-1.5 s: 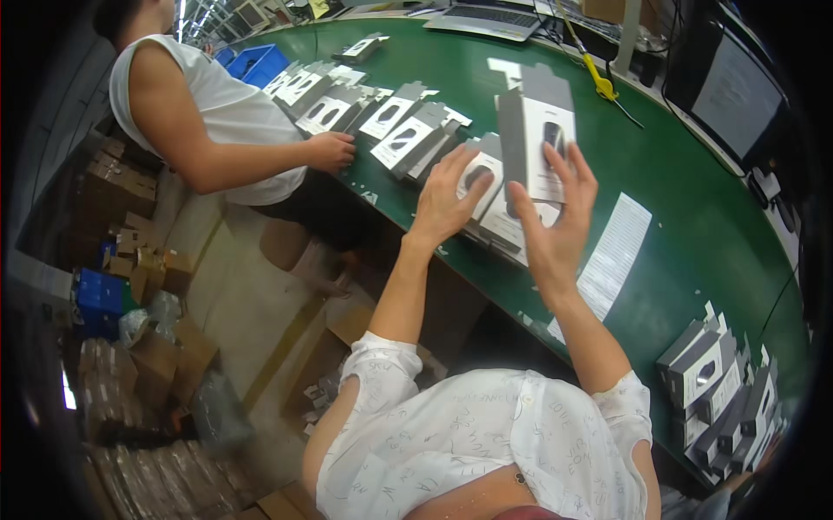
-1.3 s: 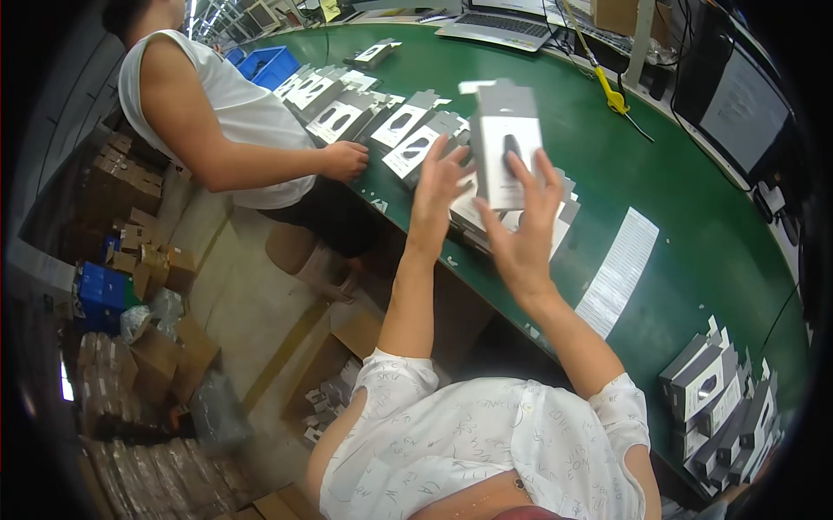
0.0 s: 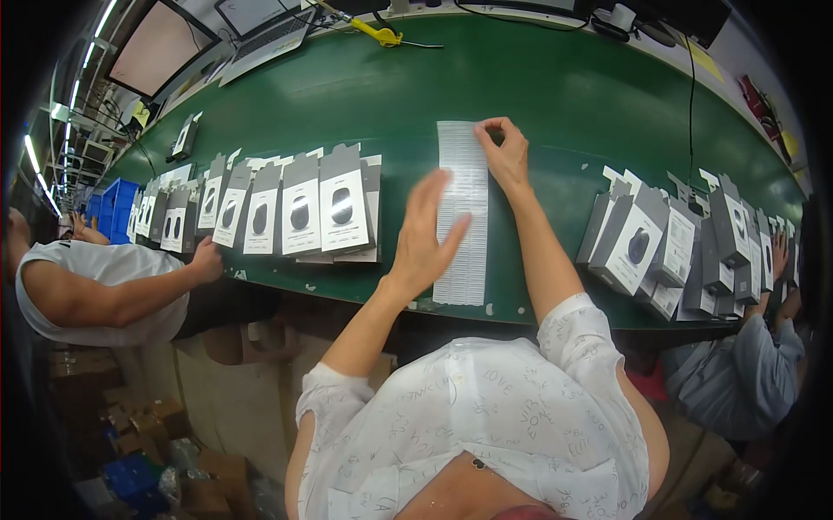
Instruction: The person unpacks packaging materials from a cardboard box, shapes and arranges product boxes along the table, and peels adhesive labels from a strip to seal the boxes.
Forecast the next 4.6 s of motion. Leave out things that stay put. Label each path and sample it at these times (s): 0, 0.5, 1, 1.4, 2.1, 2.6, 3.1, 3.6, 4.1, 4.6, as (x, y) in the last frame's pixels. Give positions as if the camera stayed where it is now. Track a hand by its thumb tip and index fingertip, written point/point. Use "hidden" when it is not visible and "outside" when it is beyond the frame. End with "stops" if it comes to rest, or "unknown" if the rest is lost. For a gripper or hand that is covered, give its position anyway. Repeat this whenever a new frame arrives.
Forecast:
white adhesive label strip: (463, 211) (469, 216) (466, 214) (463, 213) (465, 211) (460, 215) (453, 224) (460, 209) (475, 189) (496, 227)
left hand: (467, 219)/(454, 180) (458, 150)/(455, 150) (457, 141)/(455, 135) (454, 262)/(439, 233) (395, 397)/(394, 403) (379, 340)/(375, 341) (422, 358)/(428, 346) (514, 217)/(521, 177) (443, 276)/(548, 242) (140, 161)/(139, 162)
right hand: (475, 131)/(485, 128) (487, 137)/(489, 126) (482, 136)/(483, 115) (491, 134)/(490, 117) (498, 153)/(499, 139) (475, 147)/(477, 135) (463, 142)/(466, 129) (477, 144)/(475, 135) (495, 143)/(491, 134) (521, 159)/(520, 154)

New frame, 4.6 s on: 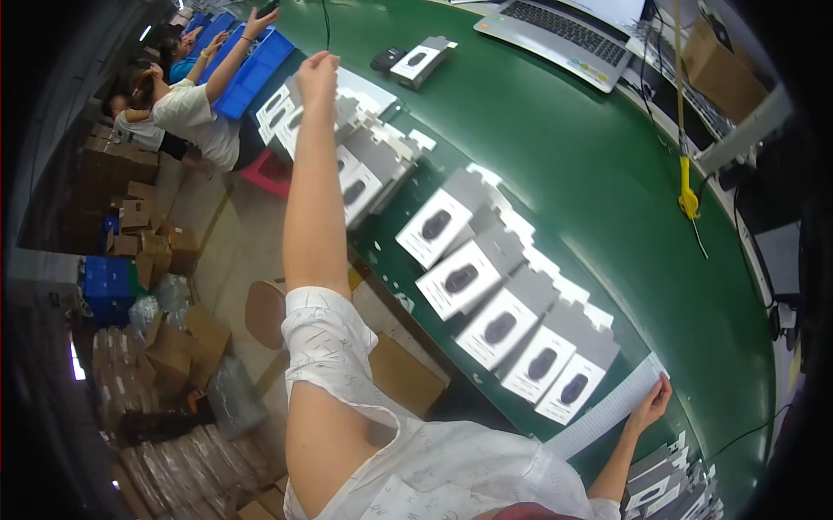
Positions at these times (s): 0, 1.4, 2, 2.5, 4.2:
white adhesive label strip: (609, 409) (602, 402) (594, 435) (591, 433) hidden
black computer mouse: (387, 60) (495, 124) (628, 413) (633, 394) (635, 394)
left hand: (332, 55)/(327, 52) (504, 131)/(512, 96) (633, 439)/(644, 416) (635, 420)/(648, 397) (637, 421)/(650, 395)
right hand: (661, 384)/(663, 375) (649, 389)/(659, 379) (654, 412)/(657, 404) (646, 414)/(652, 403) unknown

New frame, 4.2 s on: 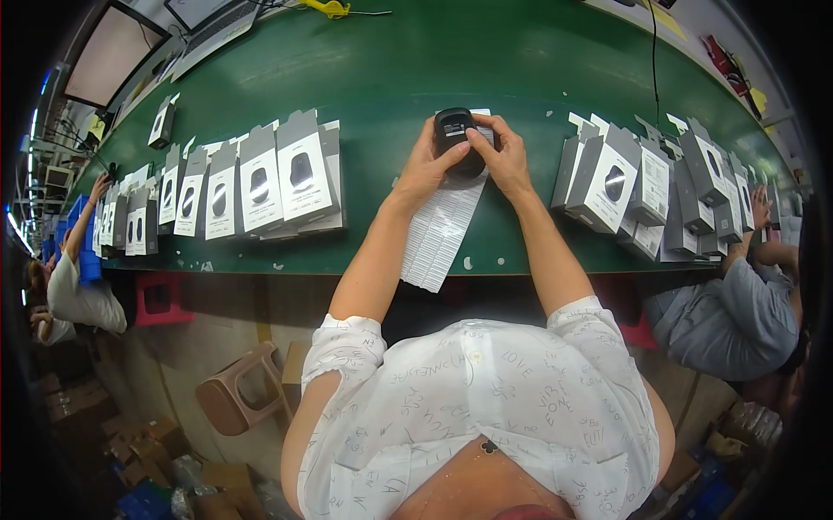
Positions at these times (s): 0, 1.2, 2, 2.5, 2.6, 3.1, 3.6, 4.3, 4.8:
left hand: (466, 144)/(456, 118) (468, 145)/(456, 118) (452, 141)/(452, 120) stops

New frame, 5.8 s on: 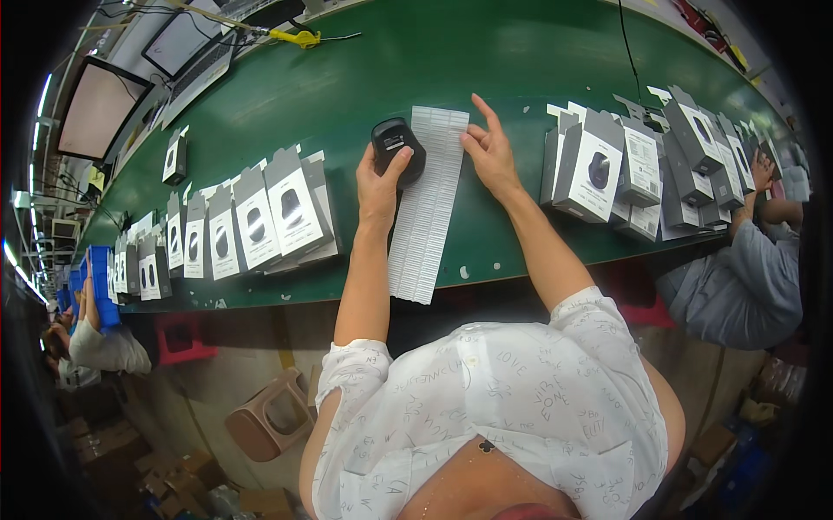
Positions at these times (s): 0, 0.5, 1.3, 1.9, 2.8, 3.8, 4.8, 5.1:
white adhesive label strip: (427, 203) (431, 202) (444, 202) (451, 211) (446, 209) (450, 201) (440, 203) (438, 200)
black computer mouse: (397, 152) (394, 150) (394, 153) (406, 156) (400, 145) (430, 58) stops
gray and white mouse box: (174, 159) (174, 159) (174, 159) (174, 159) (174, 159) (174, 159) (187, 128) (200, 120)
left hand: (408, 150)/(399, 137) (401, 147)/(395, 130) (402, 149)/(399, 137) (407, 152)/(406, 137) (405, 138)/(404, 131) (232, 81)/(218, 90) (216, 137)/(197, 137) (216, 130)/(207, 124)
right hand: (464, 135)/(474, 98) (462, 131)/(475, 99) (465, 124)/(469, 108) (451, 133)/(455, 116) (456, 135)/(456, 124) (468, 152)/(469, 140) stops

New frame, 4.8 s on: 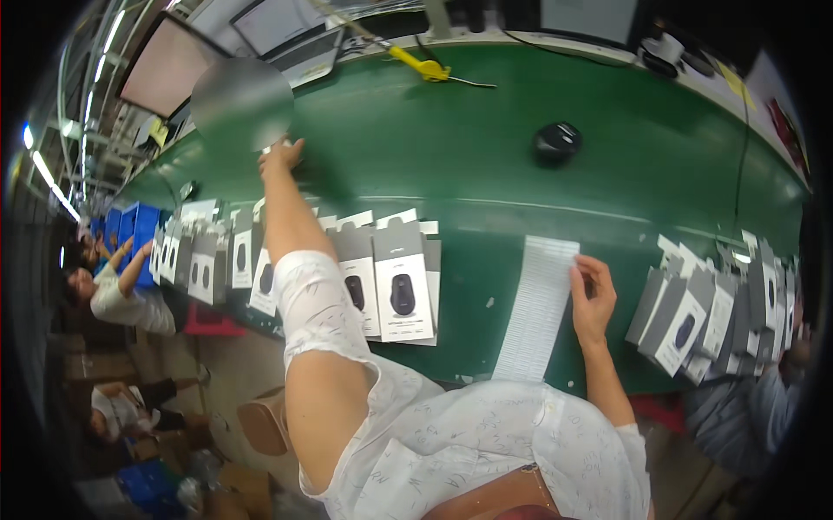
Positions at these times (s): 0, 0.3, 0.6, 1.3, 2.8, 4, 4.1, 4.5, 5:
white adhesive label strip: (538, 308) (537, 305) (546, 315) (583, 381) (562, 355) (538, 346) (519, 340) (496, 337) (497, 343)
gray and white mouse box: (273, 138) (291, 135) (389, 121) (542, 253) (542, 253) (542, 253) (542, 253) (506, 235) (543, 225)
left hand: (299, 144)/(277, 137) (303, 140)/(292, 129) (384, 134)/(399, 104) (575, 346)/(589, 310) (573, 316)/(571, 300) (534, 296)/(536, 288) (514, 291)/(516, 285) (496, 296)/(492, 296) (485, 292)/(456, 251)
right hand: (572, 269)/(575, 257) (573, 266)/(576, 254) (588, 263)/(591, 249) (614, 342)/(632, 328) (589, 317)/(598, 303) (562, 315)/(572, 310) (551, 310)/(559, 304) (507, 192)/(508, 187) (557, 180)/(557, 177)

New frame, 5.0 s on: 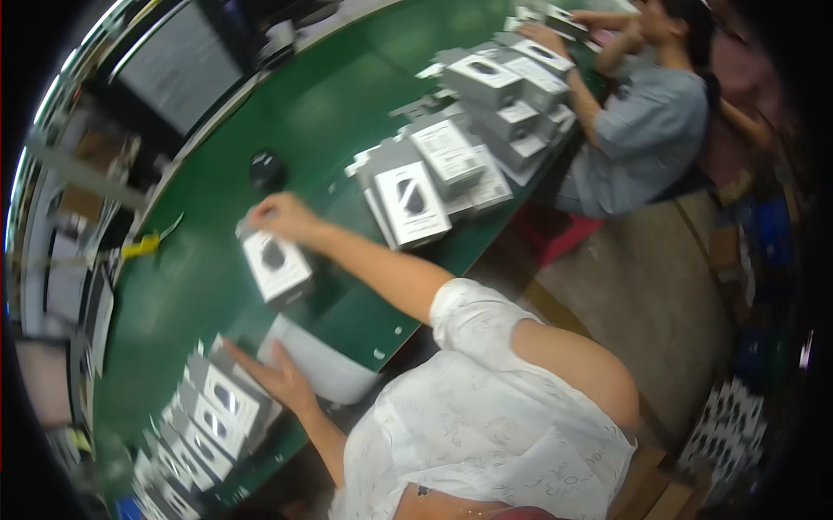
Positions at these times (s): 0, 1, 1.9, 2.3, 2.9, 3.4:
white adhesive label strip: (319, 361) (341, 349) (337, 333) stops
gray and white mouse box: (275, 257) (316, 258) (269, 276) (268, 276) stops
left hand: (271, 339)/(227, 334) (311, 323)/(310, 289) (304, 306)/(265, 283) (306, 307)/(264, 286) (302, 306)/(262, 289) (299, 306)/(259, 291)
right hand: (254, 221)/(257, 217) (274, 229)/(280, 229) (310, 290)/(311, 283) stops

